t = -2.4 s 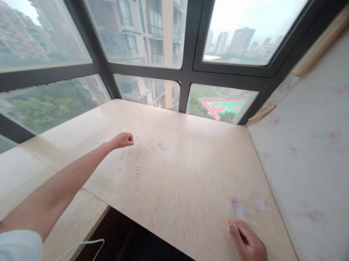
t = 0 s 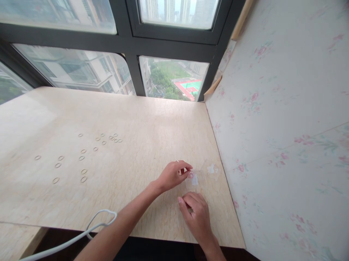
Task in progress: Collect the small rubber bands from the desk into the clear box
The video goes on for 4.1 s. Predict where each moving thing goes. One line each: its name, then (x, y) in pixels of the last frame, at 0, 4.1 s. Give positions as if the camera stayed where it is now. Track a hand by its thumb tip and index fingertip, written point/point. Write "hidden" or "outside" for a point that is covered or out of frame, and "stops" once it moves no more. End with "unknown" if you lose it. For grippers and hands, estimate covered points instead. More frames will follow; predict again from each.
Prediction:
small rubber band: (95, 149) (140, 166)
left hand: (188, 173)/(192, 172) (164, 177)/(168, 178)
right hand: (181, 197)/(183, 210) (139, 160)/(142, 168)

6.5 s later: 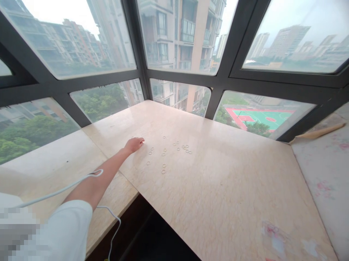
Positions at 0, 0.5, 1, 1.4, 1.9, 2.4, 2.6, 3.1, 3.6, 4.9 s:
small rubber band: (143, 143) (143, 144) (175, 146) (304, 215) outside hidden hidden hidden hidden hidden
small rubber band: (164, 137) (164, 137) (164, 137) (164, 137) (164, 137) (164, 137) (164, 137) (164, 137) (164, 137) (176, 145)
left hand: (142, 144)/(145, 142) (140, 146)/(144, 145) (172, 144)/(172, 145) (260, 194)/(257, 198) (296, 238)/(298, 243) (268, 212)/(270, 214) (240, 200)/(239, 202) (212, 187)/(214, 190) (211, 189)/(213, 192) (210, 189)/(206, 190)

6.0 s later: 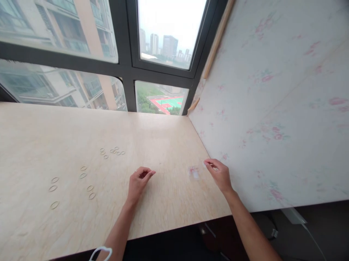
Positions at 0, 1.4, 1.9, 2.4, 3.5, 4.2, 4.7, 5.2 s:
small rubber band: (53, 188) hidden (54, 187) (81, 168) hidden hidden hidden hidden
left hand: (154, 171)/(151, 174) (55, 186)/(50, 179) (49, 191)/(56, 183) (82, 171)/(82, 166) (199, 166)/(202, 164) (150, 179)/(153, 178) unknown

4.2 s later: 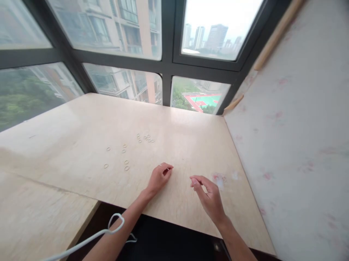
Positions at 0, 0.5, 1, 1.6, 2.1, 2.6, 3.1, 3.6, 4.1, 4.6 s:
small rubber band: (108, 149) (108, 149) (108, 149) (114, 152) (117, 153) (165, 154) (230, 175) hidden hidden hidden
right hand: (194, 180)/(189, 181) (110, 152)/(105, 148) (112, 149)/(110, 148) (118, 151)/(118, 153) (119, 155)/(121, 154) (166, 156)/(169, 157) (230, 174)/(231, 178) (227, 183)/(224, 182) (211, 195)/(208, 192) (211, 198)/(208, 194)

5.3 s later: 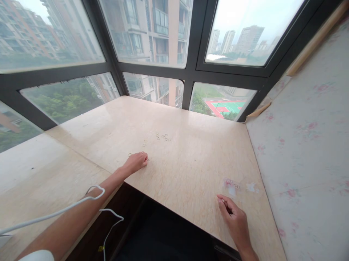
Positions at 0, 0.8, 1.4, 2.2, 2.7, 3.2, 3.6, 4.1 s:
small rubber band: (147, 160) (230, 177) hidden hidden hidden hidden hidden hidden
small rubber band: (165, 136) (165, 136) (165, 136) (165, 136) (165, 136) (164, 139) (167, 142) (217, 181)
left hand: (145, 160)/(145, 162) (228, 176)/(229, 178) (235, 175)/(239, 176) (187, 161)/(192, 162) (186, 161)/(186, 165) (186, 164)/(186, 167) (187, 160)/(189, 163) (189, 158)/(191, 158)
right hand: (219, 200)/(217, 198) (223, 198)/(217, 195) (223, 199)/(216, 195) (212, 188)/(208, 189) (167, 138)/(167, 137) (164, 139)/(165, 140) (166, 142)/(166, 143) (217, 181)/(217, 183)

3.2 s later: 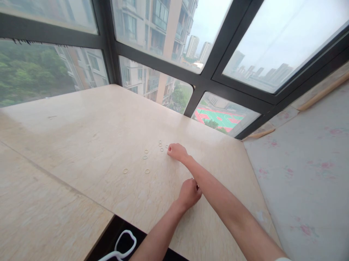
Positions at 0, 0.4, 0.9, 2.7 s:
small rubber band: (168, 151) (176, 157) (239, 214) hidden
left hand: (199, 187)/(200, 192) (200, 183)/(203, 187) (203, 181)/(203, 180) (127, 174)/(126, 177)
right hand: (170, 152)/(169, 153) (176, 158)/(176, 159) (242, 216)/(241, 218) unknown

